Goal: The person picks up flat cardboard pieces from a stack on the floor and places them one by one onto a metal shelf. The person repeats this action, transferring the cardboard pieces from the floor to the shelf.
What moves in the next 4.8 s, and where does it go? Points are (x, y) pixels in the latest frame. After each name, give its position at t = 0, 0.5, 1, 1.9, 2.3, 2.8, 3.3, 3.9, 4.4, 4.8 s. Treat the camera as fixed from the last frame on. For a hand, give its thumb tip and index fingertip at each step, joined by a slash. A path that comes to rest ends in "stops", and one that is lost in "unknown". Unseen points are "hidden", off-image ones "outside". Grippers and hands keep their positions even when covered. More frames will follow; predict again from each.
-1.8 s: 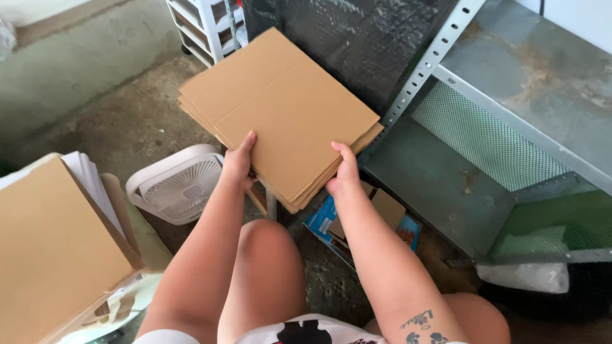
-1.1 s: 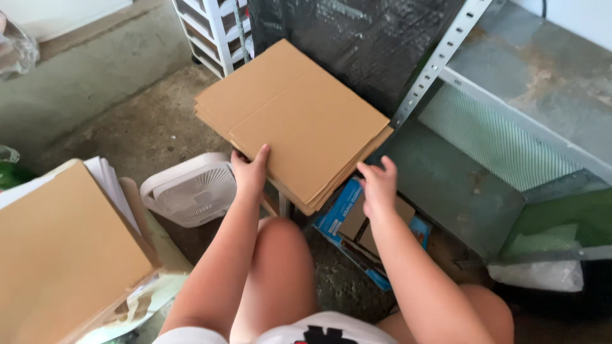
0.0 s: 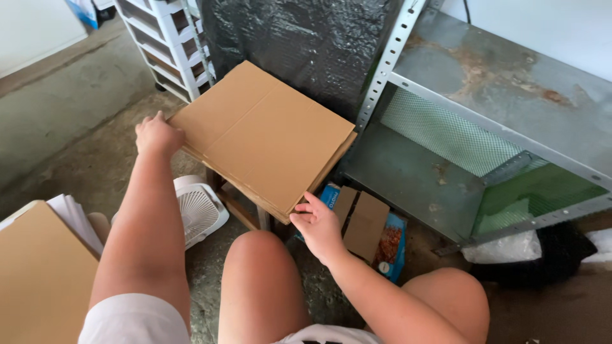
flat brown cardboard sheet: (266, 132) (273, 136) (293, 170) (542, 154) (543, 106) (510, 75) (512, 69) (508, 80) (510, 79) (505, 83)
left hand: (180, 132)/(162, 114) (186, 134)/(176, 127) (186, 169)/(182, 169) (385, 181)/(377, 157) (411, 108)/(402, 94) (410, 82)/(397, 67) (412, 80)/(401, 68) (421, 85)/(405, 75) (422, 85)/(405, 74) (425, 88)/(401, 69)
right hand: (292, 217)/(308, 194) (306, 204)/(322, 193) (350, 249)/(353, 235) outside outside (574, 157)/(581, 153) (579, 146)/(584, 144) (573, 150)/(575, 149) (572, 152)/(578, 150) (574, 148)/(583, 146)

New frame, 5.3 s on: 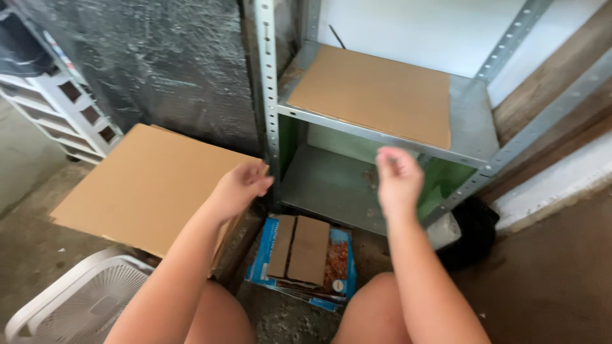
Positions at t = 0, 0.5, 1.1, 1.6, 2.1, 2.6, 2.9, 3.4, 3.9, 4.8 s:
flat brown cardboard sheet: (158, 186) (158, 186) (158, 186) (163, 191) (167, 194) (179, 195) (181, 201) (194, 207) (203, 214) (338, 181)
left hand: (271, 181)/(262, 170) (108, 205)/(97, 203) (83, 201)/(64, 197) (82, 202)/(73, 199) (88, 202)/(74, 199) (106, 204)/(86, 201) (114, 208)/(90, 206) (116, 214)/(102, 214) (124, 229)/(111, 227) (226, 211)/(216, 188)
right hand: (380, 155)/(381, 149) (261, 205)/(259, 198) (224, 233)/(232, 228) (224, 245)/(232, 237) (225, 243)/(234, 238) (237, 248)/(250, 240) (246, 251)/(258, 243) (250, 264)/(269, 245) (278, 278)/(289, 258) (458, 277)/(461, 242)

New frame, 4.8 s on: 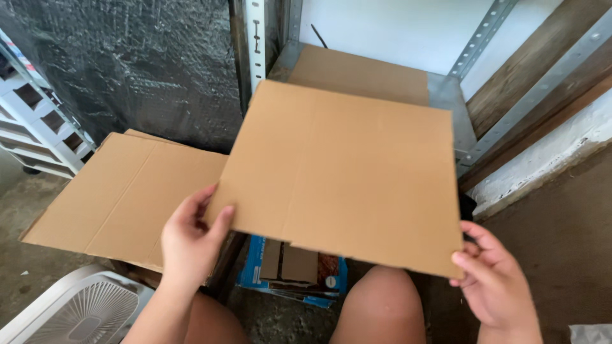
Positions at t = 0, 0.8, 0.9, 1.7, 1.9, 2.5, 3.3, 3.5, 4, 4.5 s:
flat brown cardboard sheet: (342, 174) (381, 84) (376, 78) (362, 81) (360, 81) (361, 85) (363, 91) stops
left hand: (228, 210)/(215, 189) (311, 121)/(289, 89) (308, 111)/(288, 81) (302, 99)/(288, 80) (302, 102)/(288, 83) (299, 108)/(289, 94) (305, 129)/(295, 98) (272, 142)/(265, 117) (108, 224)/(103, 217) (91, 236)/(86, 236)
right hand: (456, 258)/(455, 225) (466, 143)/(475, 133) (457, 133)/(465, 123) (430, 120)/(433, 115) (426, 122)/(430, 118) (413, 136)/(434, 123) (409, 125)/(424, 124) (426, 122)/(440, 115) (337, 186)/(327, 190) (245, 241)/(247, 235)

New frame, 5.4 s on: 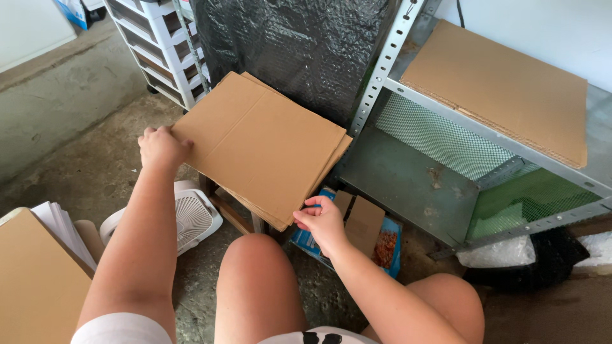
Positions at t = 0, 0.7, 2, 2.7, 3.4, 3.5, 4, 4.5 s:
flat brown cardboard sheet: (260, 143) (263, 147) (306, 189) (431, 181) (533, 133) (540, 117) (524, 77) (511, 75)
left hand: (191, 142)/(170, 130) (194, 145)/(172, 133) (202, 189)/(195, 181) (316, 235)/(299, 177) (430, 162)/(408, 114) (443, 148)/(417, 101) (441, 97)/(428, 67) (430, 86)/(420, 62)
right hand: (295, 213)/(306, 203) (296, 219)/(310, 208) (372, 282)/(380, 261) (539, 311)/(541, 280) outside outside (610, 155)/outside (580, 144)/(584, 144)

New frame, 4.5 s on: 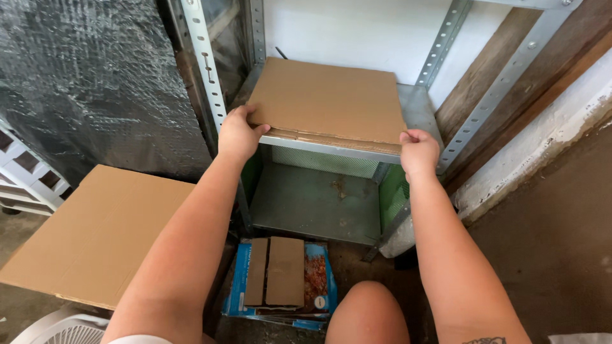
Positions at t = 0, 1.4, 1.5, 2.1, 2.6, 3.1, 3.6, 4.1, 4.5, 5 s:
flat brown cardboard sheet: (103, 234) (103, 234) (103, 234) (103, 234) (103, 234) (103, 234) (103, 234) (103, 234) (107, 250) (120, 248)
left hand: (267, 128)/(251, 111) (264, 133)/(252, 123) (265, 134)/(251, 126) (259, 145)/(243, 115) (139, 231)/(118, 213) (132, 247)/(129, 244) (102, 239)/(103, 243) (61, 248)/(24, 253) (58, 248)/(21, 255) (44, 254)/(31, 253)
right hand: (401, 135)/(404, 133) (382, 150)/(400, 140) (382, 149)/(398, 141) (379, 153)/(394, 138) (292, 198)/(294, 196) (214, 253)/(214, 251) (196, 276)/(192, 267) (195, 280)/(212, 262) (195, 284)/(211, 267) (210, 286)/(220, 270)

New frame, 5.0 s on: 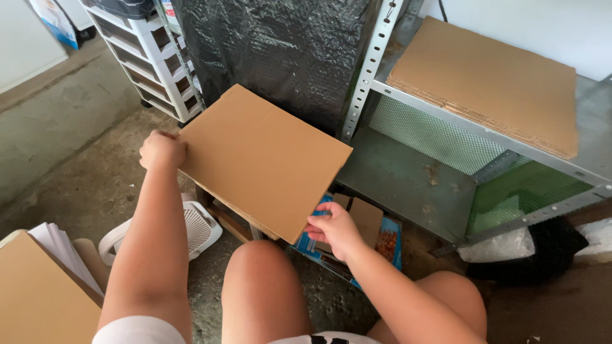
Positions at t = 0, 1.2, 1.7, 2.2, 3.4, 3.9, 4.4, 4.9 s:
flat brown cardboard sheet: (263, 158) (449, 179) (549, 133) (548, 77) (500, 70) stops
left hand: (182, 144)/(173, 140) (294, 173)/(288, 150) (411, 148)/(405, 112) (427, 97)/(419, 71) (409, 86)/(403, 70) (411, 89)/(399, 71) (412, 92)/(403, 72) (316, 133)/(307, 117)
right hand: (308, 219)/(316, 208) (546, 315)/(550, 275) outside outside (576, 124)/(568, 124) (574, 122)/(570, 120) (574, 121)/(568, 121) (519, 127)/(523, 122)

